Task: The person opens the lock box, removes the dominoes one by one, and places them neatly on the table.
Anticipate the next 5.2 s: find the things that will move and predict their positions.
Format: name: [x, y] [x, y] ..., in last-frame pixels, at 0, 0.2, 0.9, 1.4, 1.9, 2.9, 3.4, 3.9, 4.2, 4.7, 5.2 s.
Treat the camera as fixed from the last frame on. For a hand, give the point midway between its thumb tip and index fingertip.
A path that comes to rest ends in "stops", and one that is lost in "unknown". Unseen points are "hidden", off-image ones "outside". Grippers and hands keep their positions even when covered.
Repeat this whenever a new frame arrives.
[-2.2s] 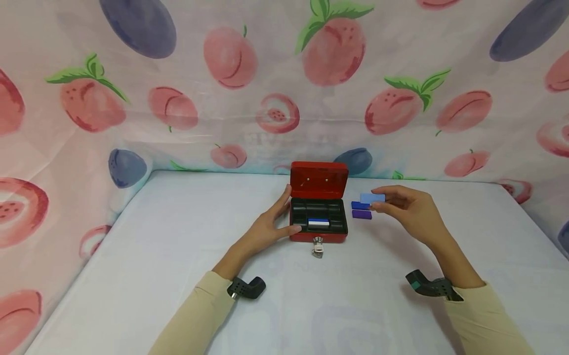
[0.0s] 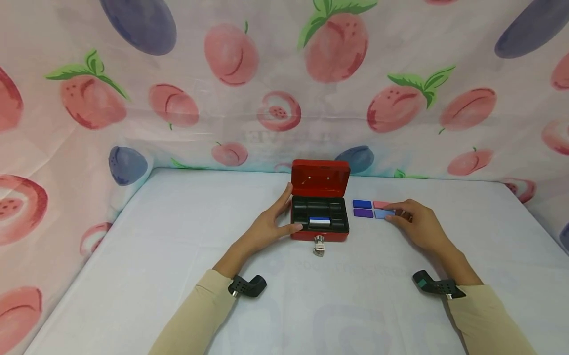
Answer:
right hand: [386, 213] [386, 213] [387, 214] [389, 214] [389, 214] [390, 214] [390, 214] [390, 214] [390, 213] [393, 207] [379, 202]

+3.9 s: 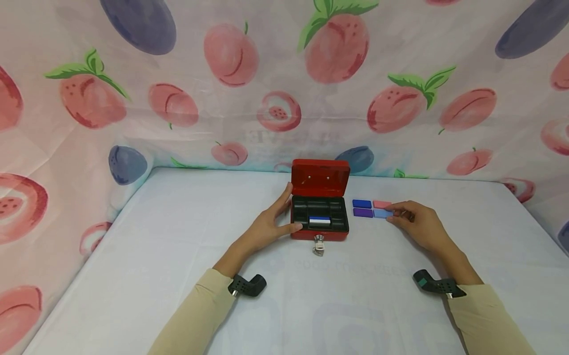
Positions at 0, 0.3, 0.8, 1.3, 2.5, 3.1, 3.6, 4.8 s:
right hand: [389, 213] [390, 213] [392, 207] [379, 202] [330, 209] [323, 220] stops

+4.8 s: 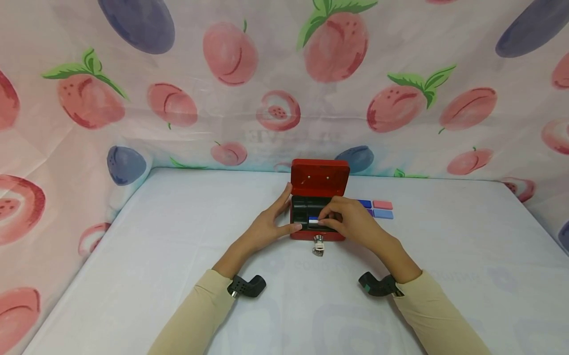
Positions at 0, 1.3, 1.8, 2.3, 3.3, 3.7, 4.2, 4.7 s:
white domino: [317, 221] [316, 220] [318, 218] [321, 214] [325, 211] stops
right hand: [321, 224] [321, 223] [323, 218] [326, 214] stops

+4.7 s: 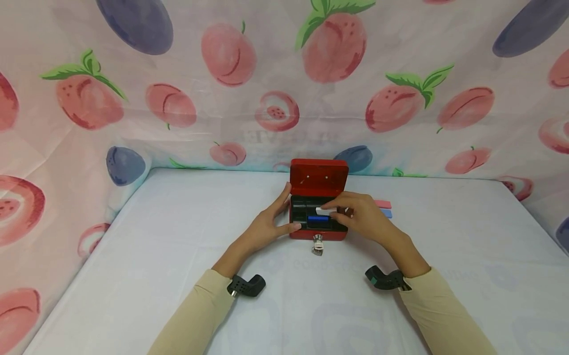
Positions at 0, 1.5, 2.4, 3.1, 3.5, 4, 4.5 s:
white domino: [325, 210] [359, 206] [366, 223] stops
right hand: [328, 213] [362, 206] [370, 221] stops

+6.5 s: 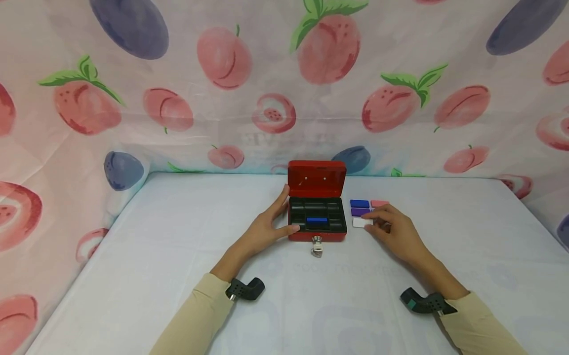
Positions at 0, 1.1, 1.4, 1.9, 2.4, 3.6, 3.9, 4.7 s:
right hand: [366, 222] [368, 222] [367, 222] [368, 222] [368, 223] [369, 221] [369, 221] [373, 214]

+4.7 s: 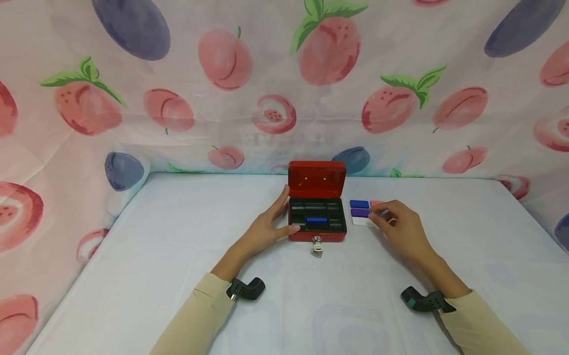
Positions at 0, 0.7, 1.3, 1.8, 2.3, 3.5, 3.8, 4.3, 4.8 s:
right hand: [373, 214] [354, 207] [327, 212] [322, 219] [321, 221] stops

